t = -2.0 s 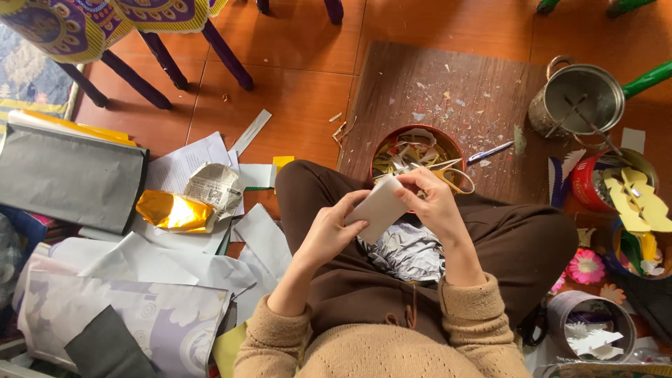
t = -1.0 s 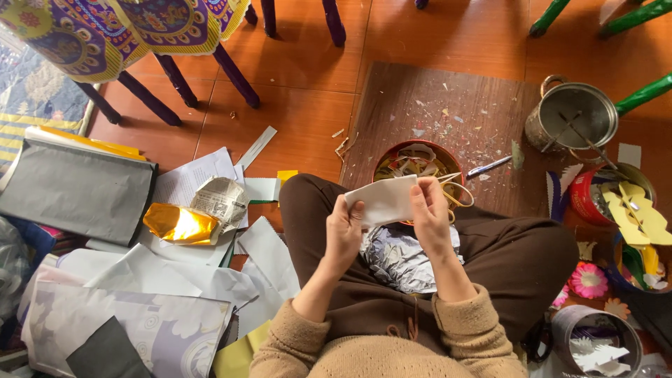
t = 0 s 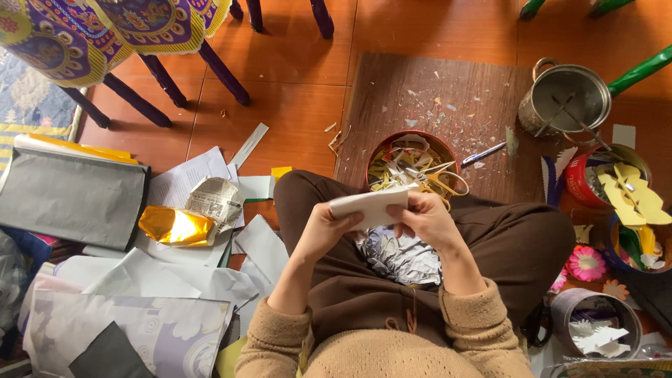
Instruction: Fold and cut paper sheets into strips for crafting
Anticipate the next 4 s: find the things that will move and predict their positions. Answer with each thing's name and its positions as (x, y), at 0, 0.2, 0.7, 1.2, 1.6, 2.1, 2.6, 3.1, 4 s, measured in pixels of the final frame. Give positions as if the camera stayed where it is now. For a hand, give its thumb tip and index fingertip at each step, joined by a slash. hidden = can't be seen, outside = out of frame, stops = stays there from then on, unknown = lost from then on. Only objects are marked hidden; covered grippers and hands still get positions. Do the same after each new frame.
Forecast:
folded white paper: (371, 208) (371, 218) (376, 237) (366, 247) (379, 225) (381, 228) (380, 225) (386, 227) (399, 213)
left hand: (374, 219)/(372, 209) (352, 223)/(363, 218) (348, 253)/(350, 267) (370, 231)/(380, 229) (389, 227)/(389, 229) (386, 224)/(392, 234) (384, 222)/(386, 236) (386, 229)/(386, 243) (393, 213)/(400, 229)
right hand: (388, 209)/(382, 204) (399, 215)/(388, 215) (407, 233)/(399, 234) (406, 238)/(400, 252) (398, 207)/(394, 197) (390, 209)/(393, 213) (386, 208)/(391, 196) (389, 204)/(386, 216) (393, 193)/(401, 194)

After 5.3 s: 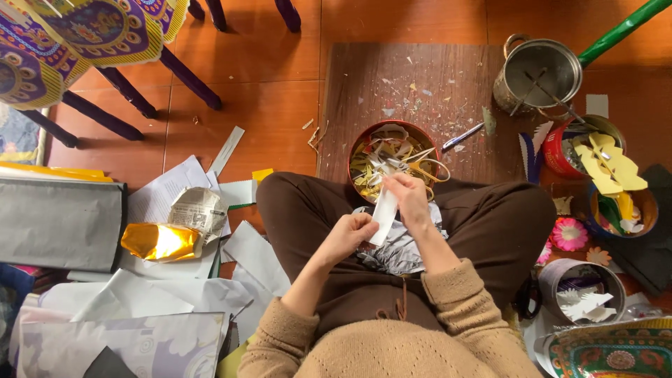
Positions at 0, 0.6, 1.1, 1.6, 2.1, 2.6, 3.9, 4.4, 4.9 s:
folded white paper: (384, 214) (322, 170) (326, 157) (334, 164) (341, 169) (350, 168) (364, 167) (358, 161) (363, 152)
gold-handled scissors: (418, 165) (410, 172) (391, 209) (377, 222) (382, 220) (387, 221) (401, 208) (397, 207) (394, 210)
left hand: (380, 225)/(379, 231) (339, 181)/(335, 182) (344, 165)/(340, 167) (357, 174)/(349, 174) (366, 177)/(358, 178) (370, 170)/(363, 171) (394, 168)/(386, 170) (388, 170)/(380, 169) (387, 176)/(374, 163)
right hand: (382, 181)/(382, 187) (412, 192)/(412, 170) (382, 217)/(374, 205) (362, 229)/(365, 209) (376, 223)/(371, 217) (369, 222)/(366, 212) (382, 217)/(380, 206) (376, 220)/(377, 198) (374, 222)/(373, 205)

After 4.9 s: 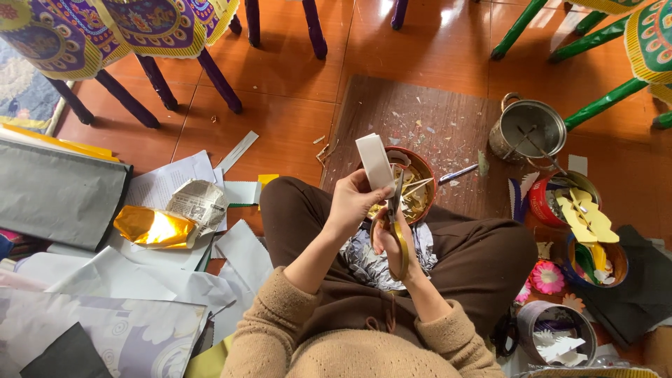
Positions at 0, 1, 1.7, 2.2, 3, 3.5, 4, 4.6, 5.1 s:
folded white paper: (375, 164) (385, 181) (386, 184) (386, 186) (387, 192) (389, 189) (391, 191) (397, 191) (404, 204)
gold-handled scissors: (396, 219) (392, 227) (394, 225) (395, 226) (396, 225) (396, 226) (393, 224) (404, 212) (411, 211)
left hand: (393, 188)/(383, 175) (388, 212)/(390, 173) (389, 190)/(384, 191) (387, 177)/(383, 174) (385, 174)/(386, 177) (386, 176)/(386, 181) (387, 181)/(381, 188) (393, 181)/(393, 190) (407, 182)/(403, 183)
right hand: (374, 230)/(376, 215) (373, 226)/(372, 220) (374, 227)/(371, 222) (380, 228)/(377, 224) (376, 230)/(373, 225) (376, 234)/(373, 227) (374, 233)/(370, 228) (387, 220)/(384, 209) (399, 197)/(393, 199)

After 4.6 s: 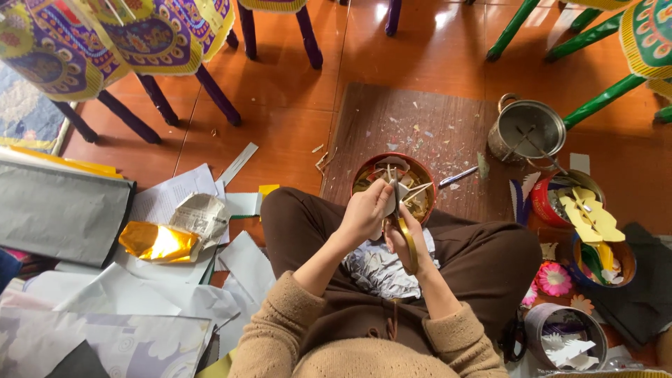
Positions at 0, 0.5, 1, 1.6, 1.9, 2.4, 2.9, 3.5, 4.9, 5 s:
folded white paper: (394, 197) (403, 210) (383, 197) (379, 198) (377, 203) (393, 210) (373, 199) (378, 204) (399, 193) (402, 190)
gold-handled scissors: (402, 218) (410, 217) (404, 208) (406, 216) (403, 215) (417, 208) (392, 231) (395, 232) (413, 220) (414, 217)
left hand: (389, 188)/(389, 197) (405, 187)/(401, 188) (398, 180)/(397, 178) (399, 194)/(396, 192) (391, 195)/(391, 193) (404, 213)/(400, 210) (383, 194)/(377, 194) (389, 199)/(384, 197) (407, 193)/(402, 191) (409, 188)/(404, 187)
right hand: (386, 226)/(382, 215) (397, 203)/(391, 205) (392, 214)/(390, 207) (394, 219)/(391, 214) (394, 223)/(391, 220) (391, 218)/(399, 202) (379, 232)/(374, 223) (379, 234)/(376, 233) (397, 224)/(397, 214) (399, 221)/(399, 212)

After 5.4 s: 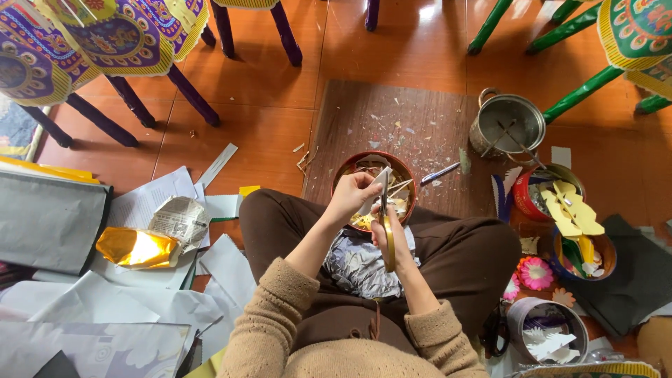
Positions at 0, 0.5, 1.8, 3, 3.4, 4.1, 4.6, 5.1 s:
gold-handled scissors: (385, 218) (385, 222) (383, 220) (380, 221) (380, 223) (381, 224) (388, 218) (401, 209)
left hand: (384, 186)/(379, 185) (379, 190)/(376, 190) (373, 195)/(369, 192) (378, 189)/(373, 188) (372, 194)/(368, 191) (373, 196)/(371, 192) (371, 189)/(368, 190) (377, 210)/(371, 208)
right hand: (372, 222)/(372, 213) (372, 225)/(369, 222) (369, 227)/(366, 217) (365, 224)/(364, 216) (364, 227)/(362, 217) (368, 227)/(366, 221) (373, 220)/(372, 212) (376, 209)/(388, 198)

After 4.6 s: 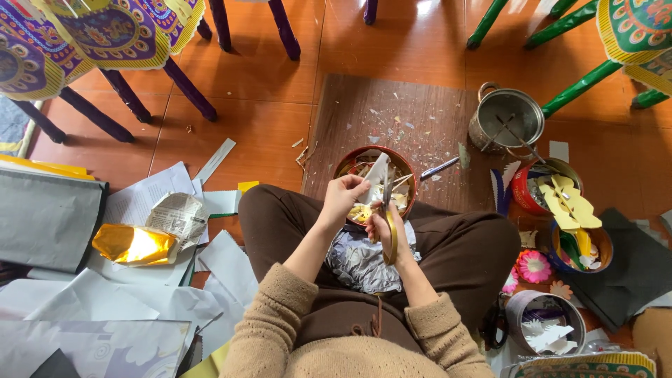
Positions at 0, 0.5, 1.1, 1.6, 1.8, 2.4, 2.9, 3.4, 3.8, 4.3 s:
folded white paper: (375, 176) (379, 182) (368, 161) (372, 163) (372, 163) (375, 168) (381, 157) stops
gold-handled scissors: (388, 212) (402, 202) (376, 214) stops
left hand: (371, 183)/(369, 184) (378, 203)/(372, 202) (363, 181)/(360, 180) (367, 183)/(364, 182) (367, 183)/(365, 182) (367, 186)/(362, 184) (374, 177)/(371, 175) (377, 178)/(374, 176) (376, 181)/(374, 181) (373, 181)/(370, 181)
right hand: (374, 214)/(373, 206) (377, 203)/(389, 192) (363, 213)/(361, 207) (366, 225)/(363, 220) (366, 222)/(363, 219) (362, 221)/(360, 214) (370, 213)/(369, 207) (368, 214)/(369, 209) (371, 210)/(369, 210) (366, 216)/(363, 209)

